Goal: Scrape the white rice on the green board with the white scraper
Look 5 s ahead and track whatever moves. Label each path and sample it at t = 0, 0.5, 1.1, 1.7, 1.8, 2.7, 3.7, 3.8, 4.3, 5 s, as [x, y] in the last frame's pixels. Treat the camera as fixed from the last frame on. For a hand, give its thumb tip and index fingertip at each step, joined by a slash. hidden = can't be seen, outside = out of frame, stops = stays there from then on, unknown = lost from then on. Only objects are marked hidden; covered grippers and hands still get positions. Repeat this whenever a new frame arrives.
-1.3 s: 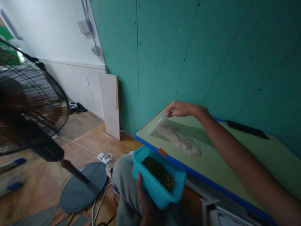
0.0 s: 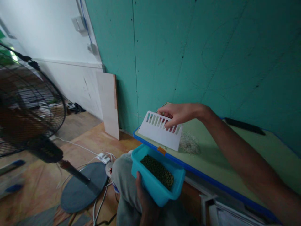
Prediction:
white slotted scraper: [161, 130] [159, 136] [174, 110] [176, 113] [175, 110] [173, 117] [169, 117] [169, 116] [166, 119] [165, 123]
pile of white rice: [185, 143] [185, 143] [185, 143] [185, 143] [185, 143] [178, 136] [176, 139] [176, 139] [177, 141] [178, 143]
right hand: [167, 127]/[164, 122] [162, 133]/[158, 126] [178, 109]/[177, 105] [179, 109]/[176, 105] [180, 108]/[176, 104] [176, 116]/[176, 113] [171, 112]/[172, 109] [171, 112]/[172, 109] [168, 115]/[169, 111] [167, 119]/[166, 114]

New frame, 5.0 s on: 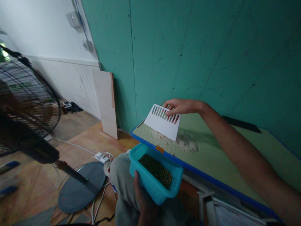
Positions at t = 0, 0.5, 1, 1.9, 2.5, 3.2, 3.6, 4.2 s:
white slotted scraper: [163, 122] [161, 124] [160, 126] [158, 128] [156, 130] stops
right hand: [165, 117]/[164, 113] [164, 119]/[163, 115] [163, 121]/[162, 116] [161, 122]/[161, 118] [159, 125]/[159, 120] [159, 126]/[158, 120] stops

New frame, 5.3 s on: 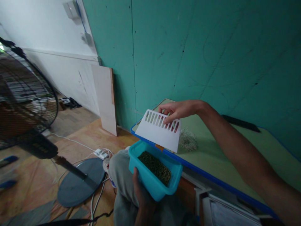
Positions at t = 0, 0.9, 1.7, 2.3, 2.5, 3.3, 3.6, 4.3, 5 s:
white slotted scraper: [159, 130] [154, 130] [160, 126] [166, 119] [168, 110] [166, 112] [165, 112] [163, 111] [162, 113]
pile of white rice: [184, 141] [184, 141] [184, 141] [181, 140] [174, 134] [175, 134] [175, 134] [177, 136] [177, 136]
right hand: [163, 125]/[162, 118] [159, 126]/[157, 118] [164, 123]/[162, 116] [169, 116]/[169, 110] [171, 107]/[171, 102] [168, 108]/[167, 104] [167, 108]/[166, 104] [166, 107]/[164, 103] [164, 108]/[163, 104]

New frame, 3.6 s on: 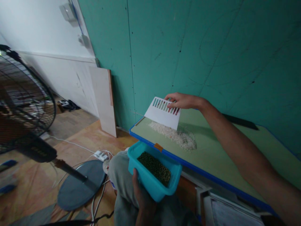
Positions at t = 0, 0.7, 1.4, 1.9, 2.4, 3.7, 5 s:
white slotted scraper: [164, 112] [161, 111] [160, 113] [158, 118] [157, 121] [154, 128] [153, 130]
right hand: [165, 108]/[164, 105] [164, 107]/[162, 103] [162, 109]/[161, 105] [161, 114]/[160, 110] [160, 116]/[159, 112] [158, 122]/[155, 117] [156, 125]/[153, 119]

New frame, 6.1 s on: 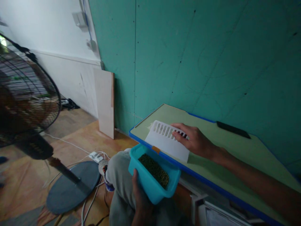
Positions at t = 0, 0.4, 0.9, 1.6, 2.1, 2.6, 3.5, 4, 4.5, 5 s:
white slotted scraper: [168, 140] [173, 131] [176, 126] [177, 125] [177, 127] [172, 135] [173, 130] [183, 124] [190, 124] [179, 126]
right hand: [175, 135]/[169, 129] [178, 126]/[173, 121] [181, 121]/[178, 116] [182, 118]/[178, 113] [181, 120]/[176, 114] [176, 127]/[170, 122] [178, 124]/[175, 120] [188, 117]/[187, 114] [194, 119]/[194, 118] [184, 121]/[183, 120]

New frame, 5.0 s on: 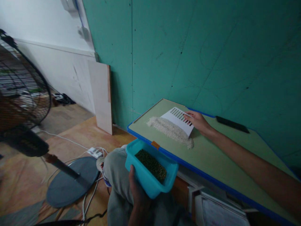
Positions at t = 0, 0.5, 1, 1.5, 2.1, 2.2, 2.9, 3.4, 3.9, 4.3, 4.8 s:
white slotted scraper: [178, 121] [183, 115] [186, 118] [162, 128] [161, 126] [166, 124] [169, 117] [177, 115] [184, 115] [189, 112] [187, 121]
pile of white rice: [171, 131] [169, 135] [169, 135] [169, 135] [182, 145] [181, 144] [174, 136] [172, 129] [174, 127] stops
right hand: [183, 115]/[182, 115] [189, 108]/[187, 106] [191, 111]/[191, 111] [169, 119]/[165, 114] [168, 117]/[164, 113] [172, 116]/[168, 112] [174, 110]/[171, 106] [184, 107]/[182, 105] [190, 108]/[188, 106] [196, 106]/[195, 106] [191, 112]/[187, 110]

